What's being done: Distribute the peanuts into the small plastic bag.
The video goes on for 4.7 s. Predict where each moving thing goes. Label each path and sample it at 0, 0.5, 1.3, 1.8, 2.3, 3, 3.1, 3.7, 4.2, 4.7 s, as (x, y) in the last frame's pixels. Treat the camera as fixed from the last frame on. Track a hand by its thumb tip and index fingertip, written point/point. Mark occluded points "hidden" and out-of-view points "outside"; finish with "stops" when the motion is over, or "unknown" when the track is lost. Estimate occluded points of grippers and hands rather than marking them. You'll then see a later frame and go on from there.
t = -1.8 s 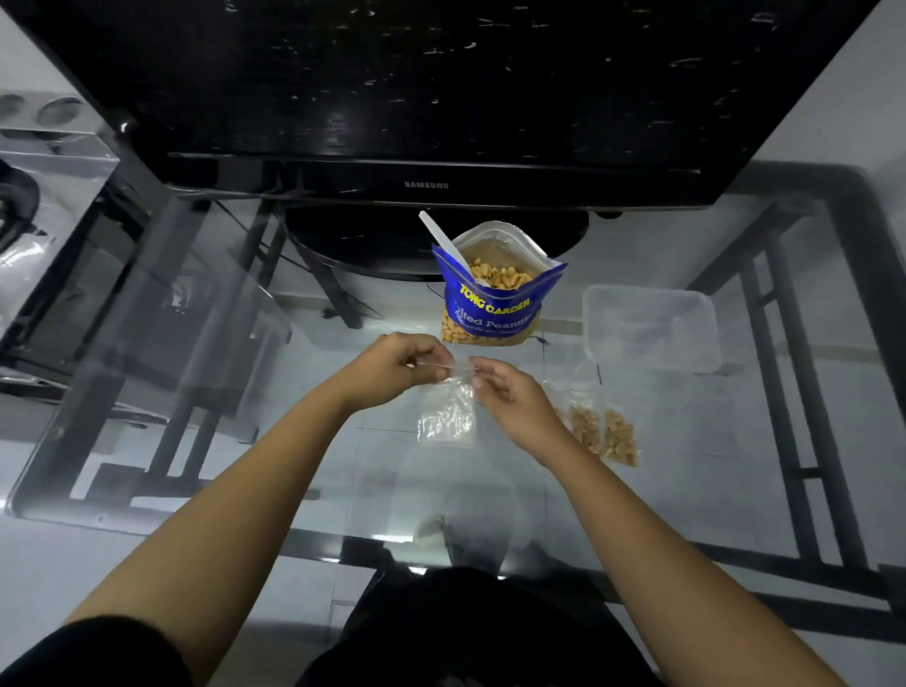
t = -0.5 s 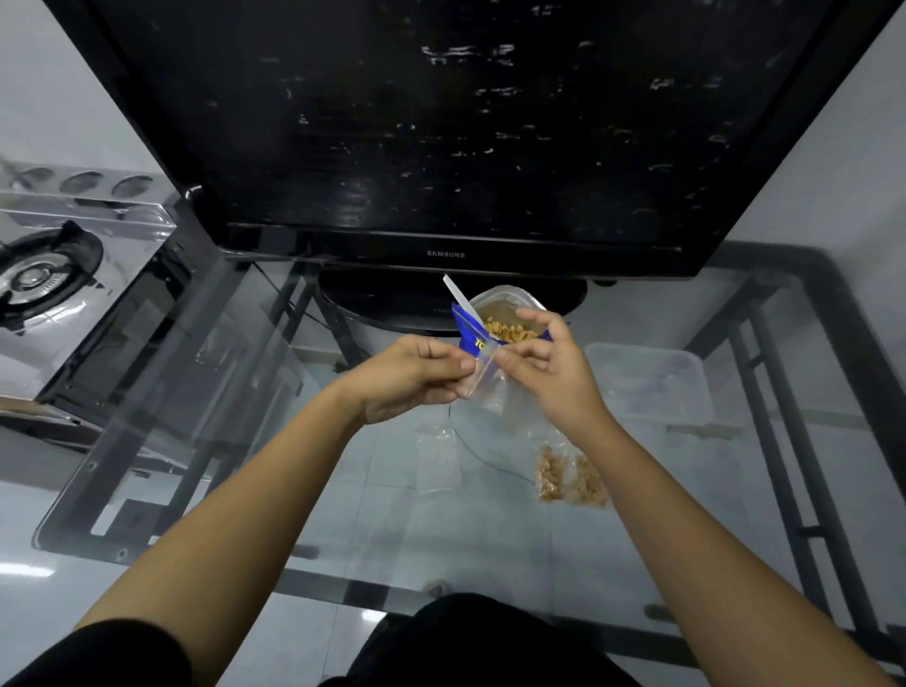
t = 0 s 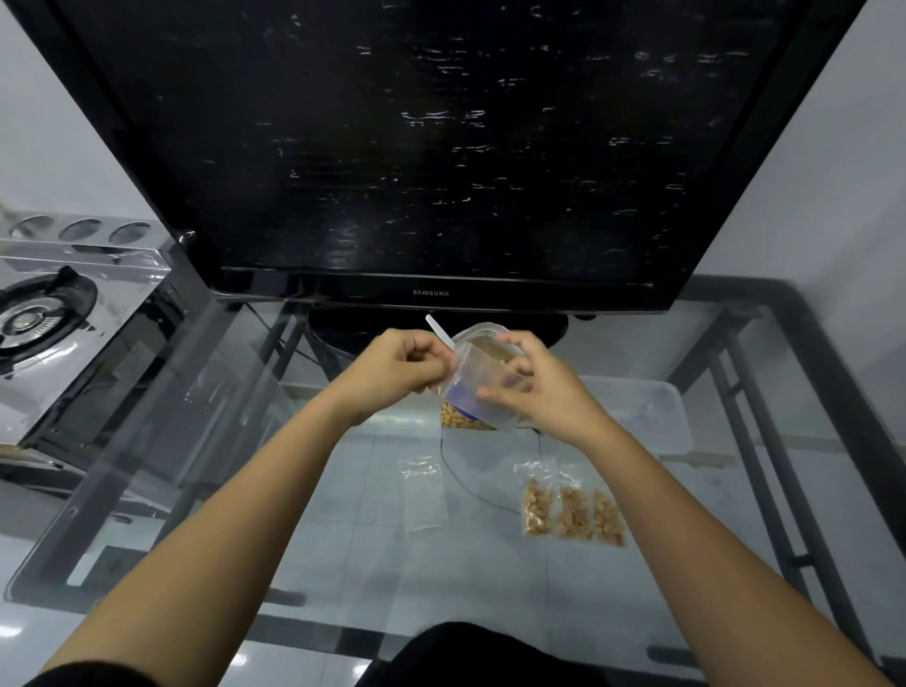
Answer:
white plastic spoon: (442, 333) (442, 333) (457, 347) (466, 335) (474, 348) (445, 303) (450, 298) (457, 228) (464, 344) (454, 336)
small clear zip bag: (480, 382) (493, 374) (550, 332) (543, 349) (547, 342) (516, 332) (516, 330) (523, 313) (536, 329) (538, 326)
left hand: (448, 367)/(455, 375) (452, 360)/(455, 366) (449, 319)/(437, 322) (453, 314)/(454, 322) (446, 327)/(453, 336) (414, 274)/(422, 284) (426, 265)/(432, 275) (436, 197)/(440, 213) (450, 322)/(454, 337) (421, 311)/(427, 319)
right hand: (474, 388)/(488, 337) (509, 372)/(519, 314) (523, 354)/(541, 321) (515, 368)/(528, 346) (525, 359)/(535, 343) (495, 357)/(511, 326) (490, 354)/(507, 326) (502, 328)/(527, 305) (514, 340)/(531, 326) (515, 345)/(532, 325)

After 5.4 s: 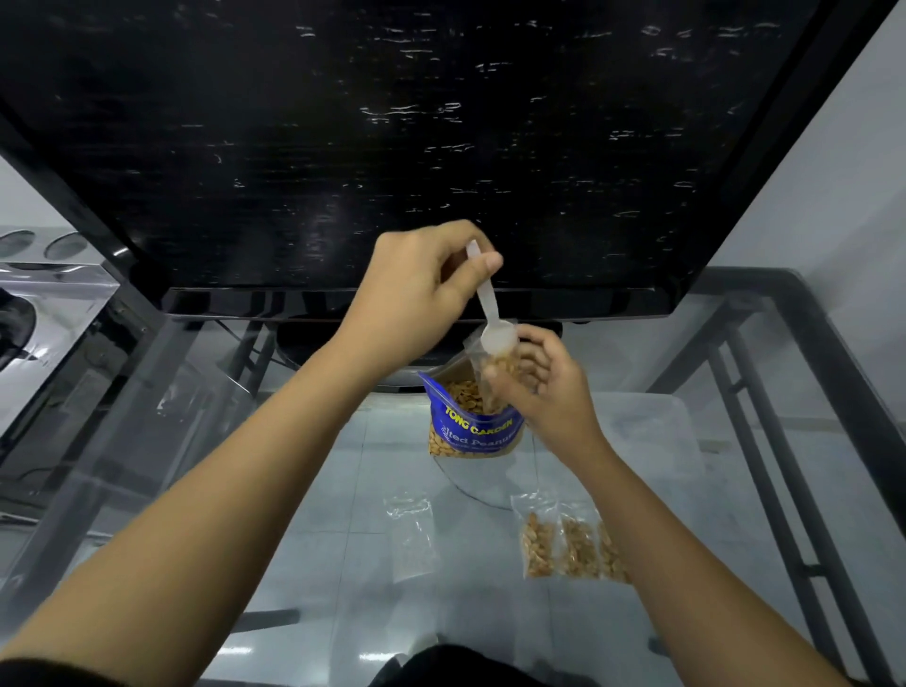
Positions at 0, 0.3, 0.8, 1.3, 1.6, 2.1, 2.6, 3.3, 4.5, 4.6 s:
white plastic spoon: (487, 297) (464, 269) (441, 392) (441, 392) (441, 392) (441, 392) (441, 392) (441, 392) (467, 385) (466, 380)
small clear zip bag: (495, 373) (515, 374) (508, 503) (510, 541) stops
small clear zip bag: (412, 538) (412, 538) (412, 538) (412, 538) (433, 518) (498, 473) (498, 444) (499, 421) (539, 402) (540, 401)
left hand: (496, 247)/(490, 263) (434, 209)/(438, 231) (419, 378)/(393, 365) (407, 505)/(406, 483) (432, 498)/(439, 496) (447, 456)/(460, 453) (451, 427)/(458, 418) (470, 407)/(475, 396) (442, 364)/(451, 369) (439, 360)/(446, 366)
right hand: (487, 373)/(507, 333) (530, 374)/(541, 351) (516, 507)/(507, 472) (519, 541)/(515, 512) (498, 526)/(509, 490) (510, 464)/(537, 420) (533, 441)/(550, 385) (468, 445)/(485, 382) (507, 416)/(520, 383) (510, 413)/(522, 382)

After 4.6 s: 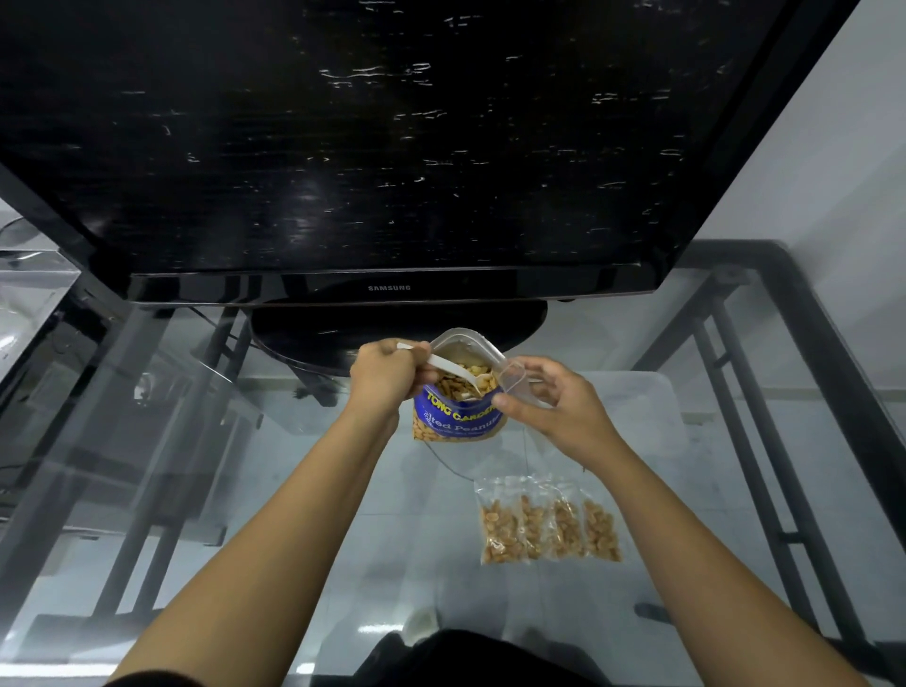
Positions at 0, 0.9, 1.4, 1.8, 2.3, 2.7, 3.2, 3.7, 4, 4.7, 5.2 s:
white plastic spoon: (447, 365) (427, 301) (426, 311) (450, 365) (447, 361) (420, 354) (449, 301) (421, 268) (427, 362) (413, 353) (416, 361)
small clear zip bag: (524, 385) (489, 355) (521, 360) (529, 388) (529, 384) (522, 363) (490, 355) (514, 367) (514, 433) (462, 523) (458, 528)
left hand: (419, 344)/(426, 350) (405, 257)/(412, 268) (411, 274)/(418, 284) (444, 343)/(449, 352) (419, 340)/(424, 346) (382, 329)/(385, 333) (432, 260)/(434, 274) (406, 248)/(415, 262) (424, 345)/(386, 327) (449, 537)/(446, 528) (397, 350)/(377, 353)
right hand: (493, 399)/(505, 365) (453, 363)/(480, 325) (496, 348)/(522, 322) (499, 377)/(517, 359) (502, 378)/(518, 354) (489, 378)/(513, 337) (457, 366)/(481, 321) (520, 364)/(525, 343) (524, 415)/(521, 396) (480, 506)/(473, 493) (530, 377)/(530, 359)

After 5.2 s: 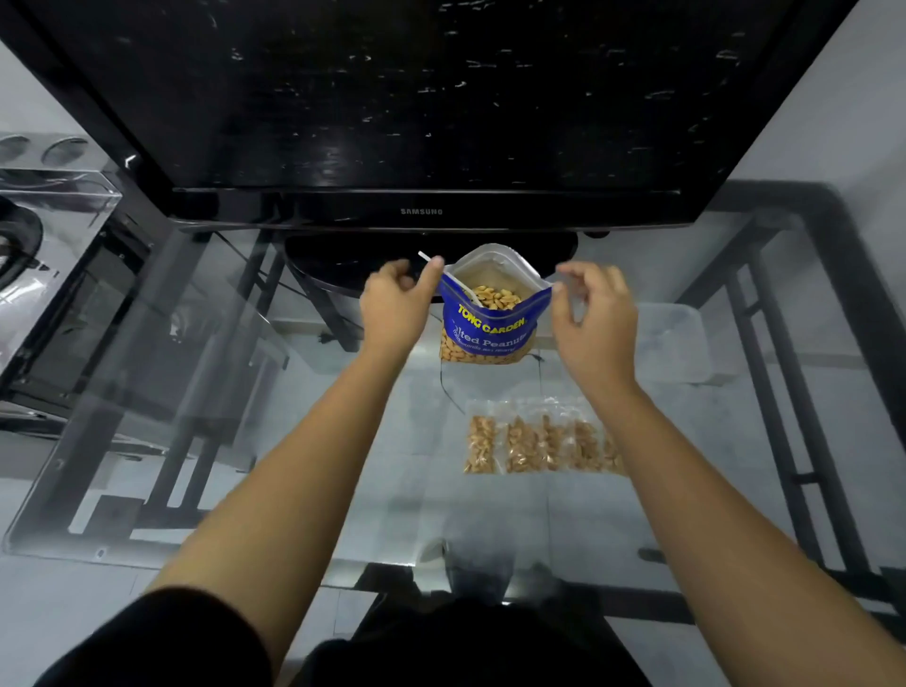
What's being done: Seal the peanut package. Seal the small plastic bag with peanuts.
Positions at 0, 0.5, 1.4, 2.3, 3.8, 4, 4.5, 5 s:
white plastic spoon: (447, 276) (387, 289) (404, 367) stops
small clear zip bag: (481, 439) (481, 439) (481, 439) (481, 439) (481, 439) (482, 435) (485, 389) (496, 361)
left hand: (432, 256)/(411, 264) (387, 318)/(391, 310) (443, 290)/(452, 272) (524, 292)/(521, 287) (466, 409)/(466, 395) (470, 408)/(473, 404) (480, 357)/(486, 353) (489, 329)/(479, 329)
right hand: (562, 283)/(562, 268) (549, 280)/(547, 279) (529, 315)/(526, 272) (536, 299)/(534, 302) (496, 409)/(493, 399) (494, 408)/(492, 395) (503, 354)/(502, 340) (517, 328)/(542, 326)

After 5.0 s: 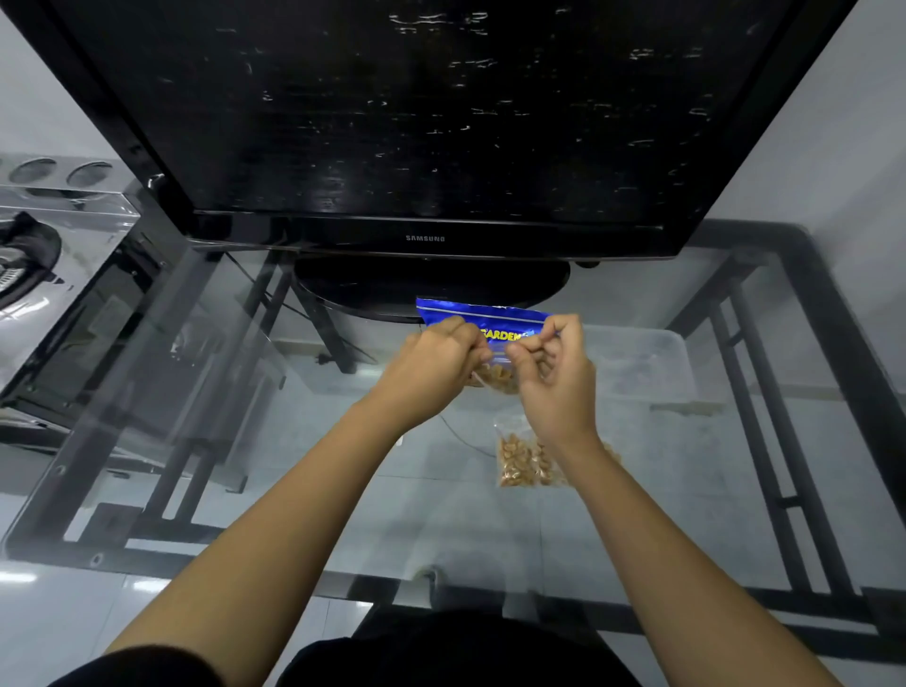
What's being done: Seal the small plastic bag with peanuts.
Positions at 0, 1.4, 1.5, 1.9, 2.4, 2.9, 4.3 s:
small clear zip bag: (514, 455) (514, 455) (514, 455) (512, 449) (524, 415) (546, 368) (487, 459)
small clear zip bag: (494, 373) (465, 438) (461, 449) (462, 453) (474, 447) stops
small clear zip bag: (544, 462) (544, 462) (544, 462) (544, 462) (544, 462) (544, 462) (533, 424)
left hand: (487, 344)/(478, 345) (459, 434)/(457, 433) (456, 444)/(454, 445) (456, 431)/(438, 422) (519, 388)/(523, 382) (527, 345)/(513, 353) (522, 392)/(524, 383)
right hand: (513, 344)/(536, 341) (534, 400)/(530, 384) (531, 418)/(538, 401) (524, 423)/(526, 422) (541, 391)/(542, 389) (559, 342)/(555, 346) (545, 408)/(558, 388)

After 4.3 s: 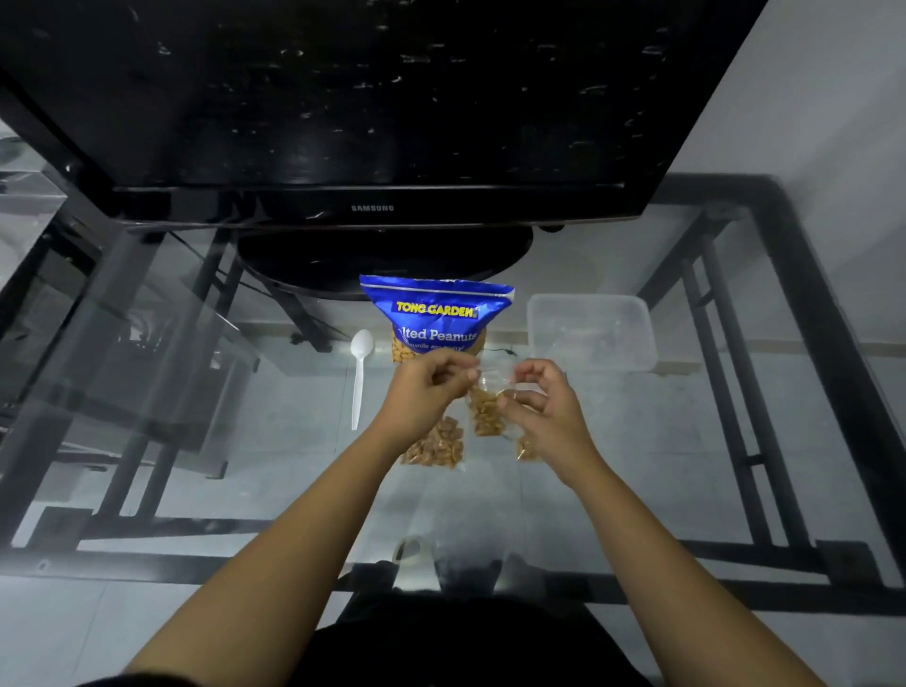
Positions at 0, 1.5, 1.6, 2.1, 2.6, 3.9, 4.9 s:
small clear zip bag: (488, 404) (473, 443) (473, 442) (476, 445) (468, 446) (468, 446) hidden
small clear zip bag: (525, 446) (533, 431) (532, 430) (534, 432) (539, 432) (533, 409) (511, 451)
left hand: (474, 371)/(477, 361) (459, 427)/(451, 431) (458, 426)/(448, 425) (465, 417)/(458, 416) (522, 417)/(513, 407) (517, 369)/(503, 379) (501, 433)/(485, 411)
right hand: (499, 387)/(512, 365) (545, 431)/(548, 410) (542, 430)/(545, 405) (530, 408)/(544, 378) (571, 433)/(572, 411) (543, 362)/(541, 370) (570, 443)/(576, 426)

